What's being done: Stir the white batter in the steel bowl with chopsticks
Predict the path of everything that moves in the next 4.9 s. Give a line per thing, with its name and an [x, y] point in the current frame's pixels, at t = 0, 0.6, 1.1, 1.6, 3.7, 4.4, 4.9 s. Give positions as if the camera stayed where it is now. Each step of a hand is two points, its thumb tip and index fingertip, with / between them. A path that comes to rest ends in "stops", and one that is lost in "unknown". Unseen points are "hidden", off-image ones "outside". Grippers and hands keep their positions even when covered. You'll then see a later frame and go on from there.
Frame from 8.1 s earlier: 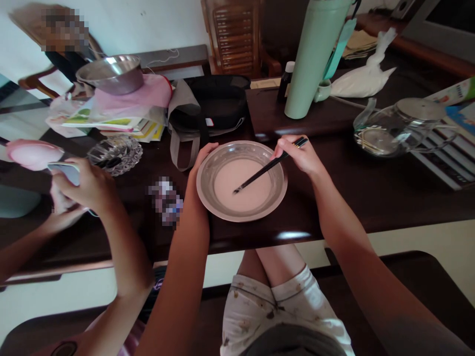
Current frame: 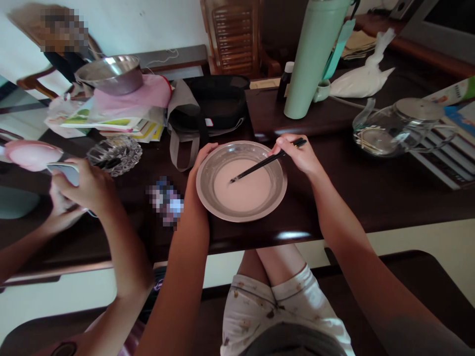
black chopsticks: [268, 160] [278, 160] [276, 164] [267, 162] [267, 165] [278, 161] [270, 166]
left hand: [56, 180]/[85, 169] [60, 177]/[72, 160] unknown

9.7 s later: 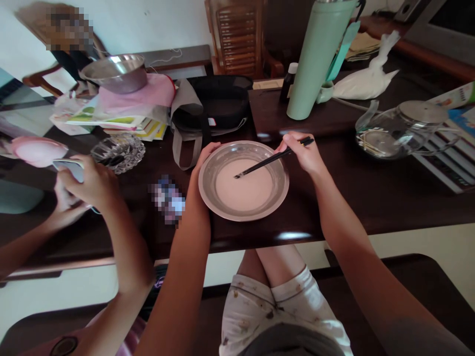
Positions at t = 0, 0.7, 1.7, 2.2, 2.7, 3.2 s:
black chopsticks: [274, 158] [268, 166] [277, 157] [280, 159] [277, 165] [271, 168]

